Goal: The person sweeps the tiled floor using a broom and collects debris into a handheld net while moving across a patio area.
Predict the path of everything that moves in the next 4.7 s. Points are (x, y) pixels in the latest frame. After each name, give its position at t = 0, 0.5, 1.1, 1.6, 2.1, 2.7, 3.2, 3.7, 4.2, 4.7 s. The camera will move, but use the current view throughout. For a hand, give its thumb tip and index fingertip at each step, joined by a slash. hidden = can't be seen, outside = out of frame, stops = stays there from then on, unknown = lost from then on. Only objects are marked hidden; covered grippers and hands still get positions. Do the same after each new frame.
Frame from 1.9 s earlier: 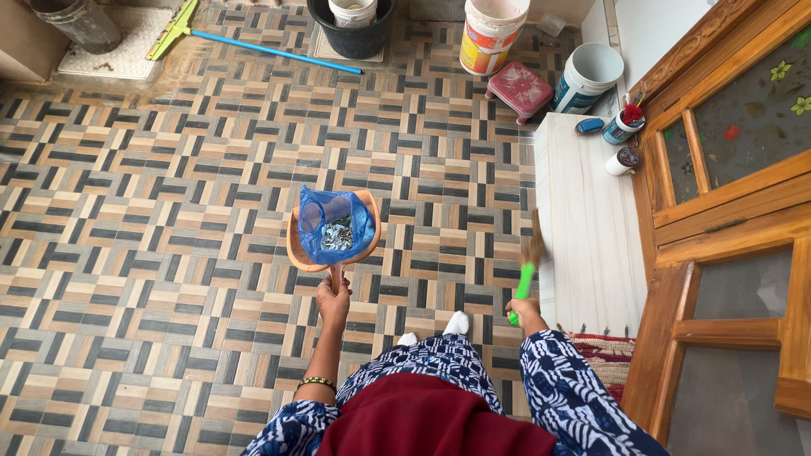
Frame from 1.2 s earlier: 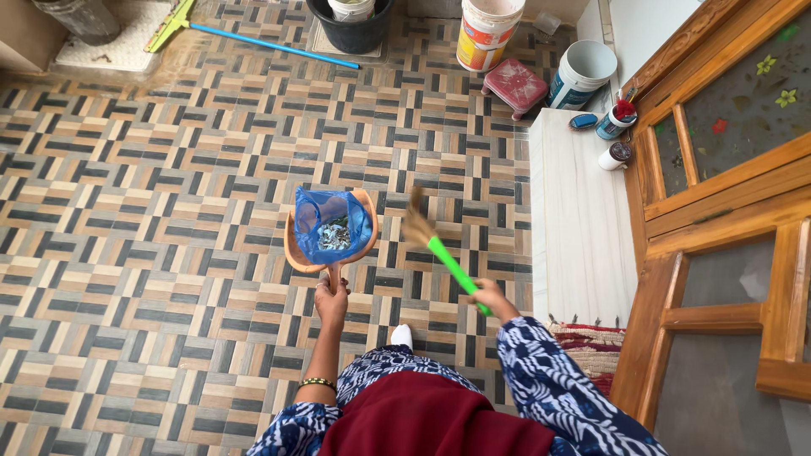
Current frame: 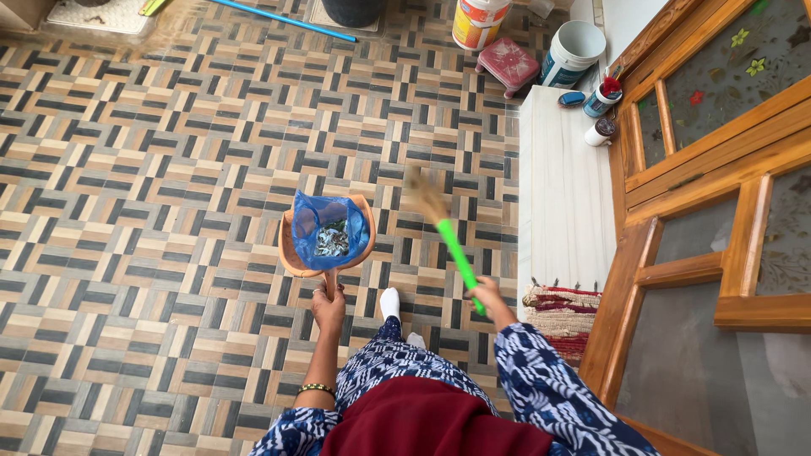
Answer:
orange dustpan with blue bag of debris: (327, 236) (316, 248) (309, 252) (308, 250) (305, 259) (300, 265) (294, 270) (305, 260) (325, 262) (294, 292)
straw broom with green handle: (447, 233) (496, 273) (394, 256) (501, 282) (408, 286) (454, 254) (466, 302) (411, 286) (512, 338) (420, 323)
left hand: (340, 284)/(333, 282) (330, 295)/(328, 292) (320, 298)/(312, 296) (318, 296)/(311, 294) (317, 304)/(312, 302) (315, 308)/(312, 309) (310, 314)/(305, 314) (318, 304)/(313, 301) (329, 313)/(322, 309) (307, 341)/(301, 338)
right hand: (465, 294)/(471, 275) (487, 308)/(490, 306) (422, 306)/(422, 286) (480, 308)/(484, 302) (419, 334)/(421, 324) (462, 310)/(465, 292) (456, 342)/(459, 339) (443, 346)/(444, 325) (489, 364)/(492, 362) (435, 368)/(434, 363)

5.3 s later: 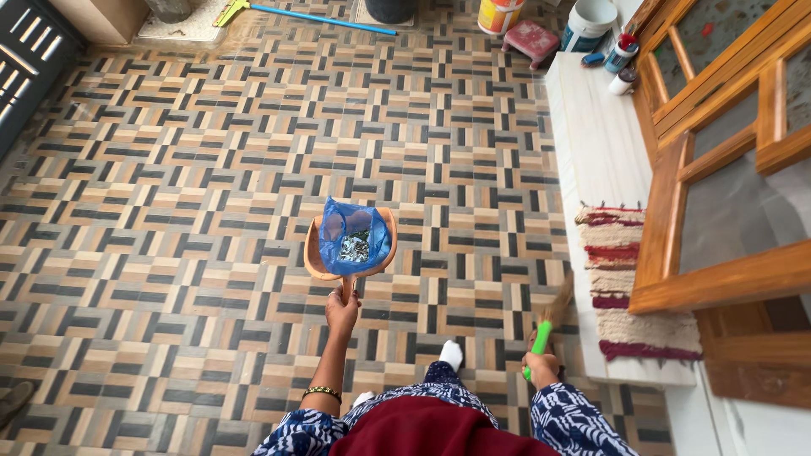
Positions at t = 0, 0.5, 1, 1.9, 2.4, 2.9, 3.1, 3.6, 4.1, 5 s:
orange dustpan with blue bag of debris: (351, 243) (300, 277) (294, 260) (296, 247) (275, 270) (258, 283) (244, 286) (236, 280) (225, 282) (229, 288)
straw broom with green handle: (544, 328) (417, 311) (466, 297) (415, 283) (486, 340) (368, 334) (397, 311) (425, 344) (389, 314) (368, 333)
left hand: (355, 289)/(346, 284) (307, 325)/(304, 319) (305, 305)/(303, 304) (300, 298)/(294, 295) (287, 317)/(285, 315) (270, 332)/(267, 329) (259, 334)/(257, 332) (249, 326)/(245, 322) (236, 330)/(232, 327) (240, 335)/(239, 330)
right hand: (522, 359)/(525, 359) (425, 367)/(426, 359) (458, 362)/(463, 350) (430, 357)/(440, 334) (474, 396)/(477, 390) (394, 391)/(397, 368) (416, 390)/(426, 361) (420, 401)/(420, 396) (393, 395)/(406, 363) (383, 390)/(383, 370)

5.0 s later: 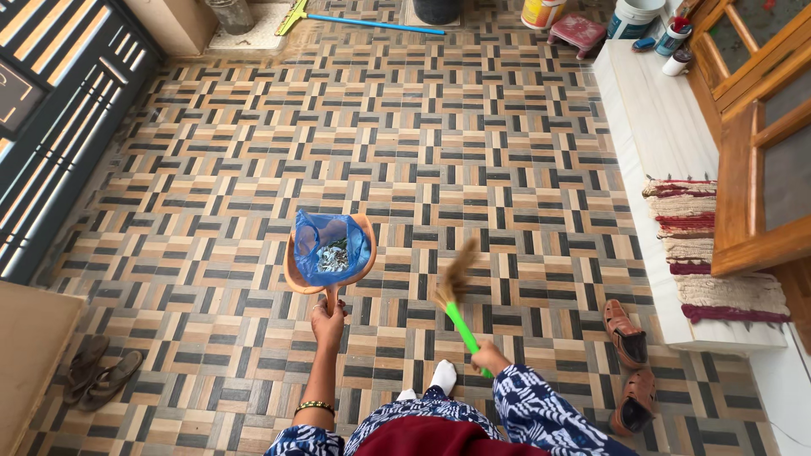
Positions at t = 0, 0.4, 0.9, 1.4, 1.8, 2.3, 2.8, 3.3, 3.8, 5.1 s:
orange dustpan with blue bag of debris: (331, 253) (330, 249) (333, 253) (322, 252) (340, 228) (348, 225) (353, 225) (359, 230) (381, 218) (413, 194)
straw broom with green handle: (452, 309) (511, 277) (491, 299) (472, 271) (518, 305) (438, 260) (563, 318) (453, 282) (571, 303) (590, 326)
left hand: (339, 298)/(337, 294) (341, 292)/(335, 290) (340, 299)/(332, 295) (330, 293)/(323, 293) (347, 272)/(340, 269) (350, 269)/(344, 264) (355, 268)/(348, 264) (361, 272)/(356, 268) (381, 259)/(380, 256) (400, 235)/(396, 232)
right hand: (469, 363)/(466, 346) (514, 348)/(519, 327) (478, 345)/(481, 340) (479, 336)/(483, 314) (504, 340)/(505, 340) (460, 320)/(460, 301) (525, 335)/(533, 336) (469, 332)/(466, 322) (544, 352)/(549, 347) (559, 355)/(571, 354)

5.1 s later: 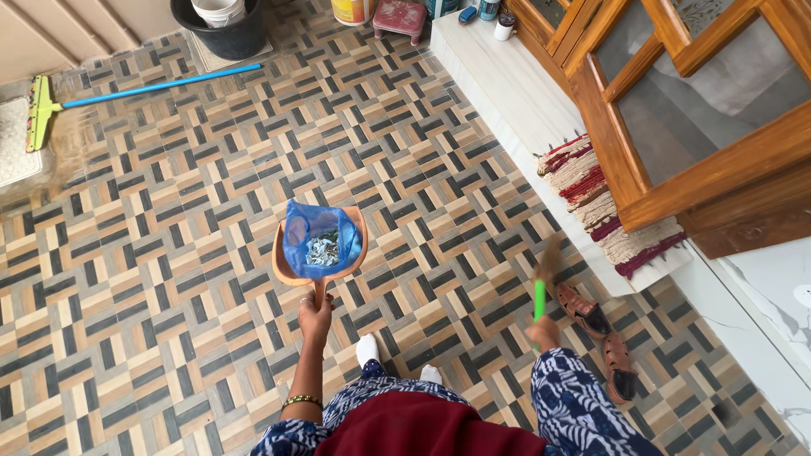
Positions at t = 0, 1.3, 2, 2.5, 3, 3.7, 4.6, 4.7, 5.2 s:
orange dustpan with blue bag of debris: (321, 244) (311, 256) (298, 249) (314, 244) (312, 237) (294, 258) (303, 246) (303, 247) (291, 254)
straw broom with green handle: (540, 286) (507, 287) (450, 231) (472, 256) (397, 247) (456, 254) (514, 239) (506, 241) (393, 252)
left hand: (329, 294)/(323, 291) (321, 303)/(317, 297) (310, 297)/(304, 297) (322, 291)/(316, 287) (322, 285)/(316, 281) (314, 300)/(307, 299) (325, 289)/(320, 285) (324, 290)/(318, 288) (316, 295)/(307, 294)
right hand: (526, 327)/(535, 319) (499, 338)/(504, 338) (472, 301)/(479, 281) (472, 299)/(474, 296) (448, 288)/(446, 271) (467, 293)/(469, 285) (499, 290)/(504, 287) (496, 287)/(500, 287) (441, 290)/(434, 275)

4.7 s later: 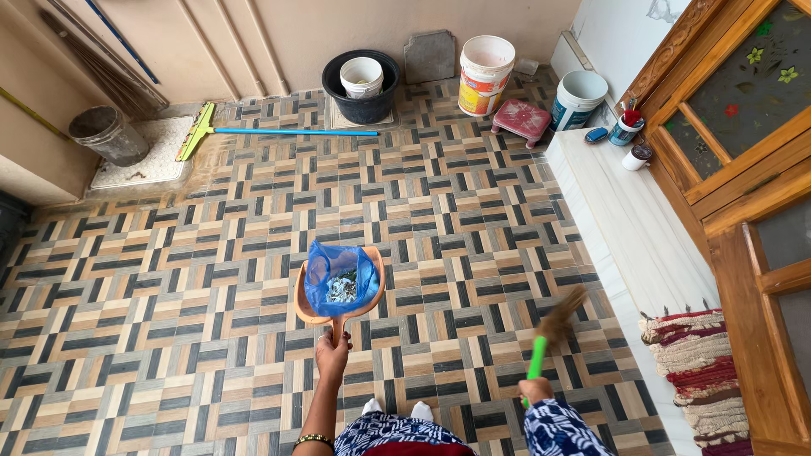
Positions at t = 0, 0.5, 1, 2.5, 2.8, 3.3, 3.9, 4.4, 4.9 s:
orange dustpan with blue bag of debris: (341, 284) (328, 287) (330, 270) (326, 261) (328, 254) (337, 245) (332, 244) (327, 247) (316, 213)
straw broom with green handle: (541, 341) (422, 314) (535, 321) (436, 285) (434, 247) (521, 283) (427, 236) (520, 265) (401, 217)
left hand: (346, 331)/(341, 326) (337, 333)/(329, 329) (335, 318)/(333, 317) (337, 301)/(331, 299) (339, 295)/(333, 293) (345, 286)/(342, 283) (345, 281)/(344, 281) (340, 286)/(334, 287) (328, 250)/(325, 249)
right hand: (518, 386)/(521, 388) (458, 370)/(455, 351) (522, 368)/(530, 363) (455, 330)/(450, 323) (469, 310)/(467, 293) (511, 319)/(516, 318) (463, 297)/(463, 276) (506, 293)/(510, 294) (439, 258)/(437, 241)

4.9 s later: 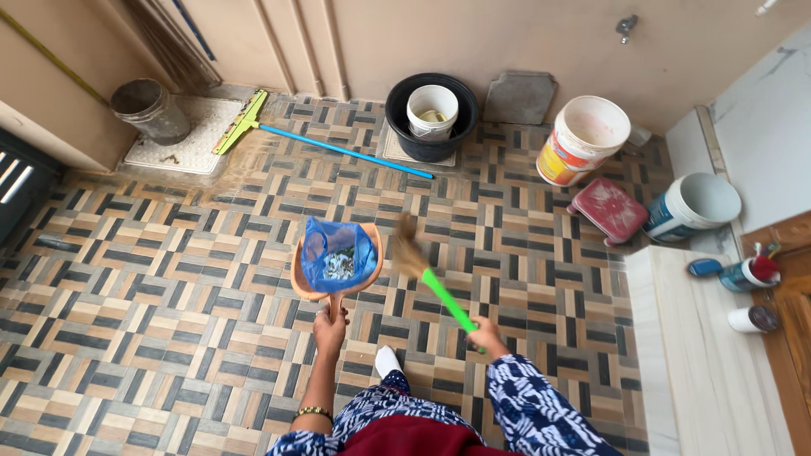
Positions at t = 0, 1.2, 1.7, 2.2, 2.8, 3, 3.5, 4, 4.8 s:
orange dustpan with blue bag of debris: (337, 260) (308, 229) (293, 238) (263, 238) (241, 274) (243, 302) (288, 367) (352, 372) (305, 355)
straw broom with green handle: (431, 277) (400, 222) (461, 245) (374, 200) (343, 205) (312, 200) (333, 210) (286, 233) (387, 285)
left hand: (342, 307)/(340, 302) (317, 269)/(310, 270) (309, 277)/(302, 277) (289, 272)/(285, 270) (283, 289)/(279, 289) (289, 309)/(284, 310) (338, 343)/(332, 351) (392, 340)/(384, 347) (348, 321)/(345, 324)
right hand: (464, 339)/(466, 314) (434, 275)/(431, 259) (451, 276)/(454, 275) (410, 227)/(405, 219) (374, 225)/(373, 223) (355, 211)/(355, 208) (349, 226)/(351, 225) (350, 207)/(349, 207) (382, 213)/(371, 221)

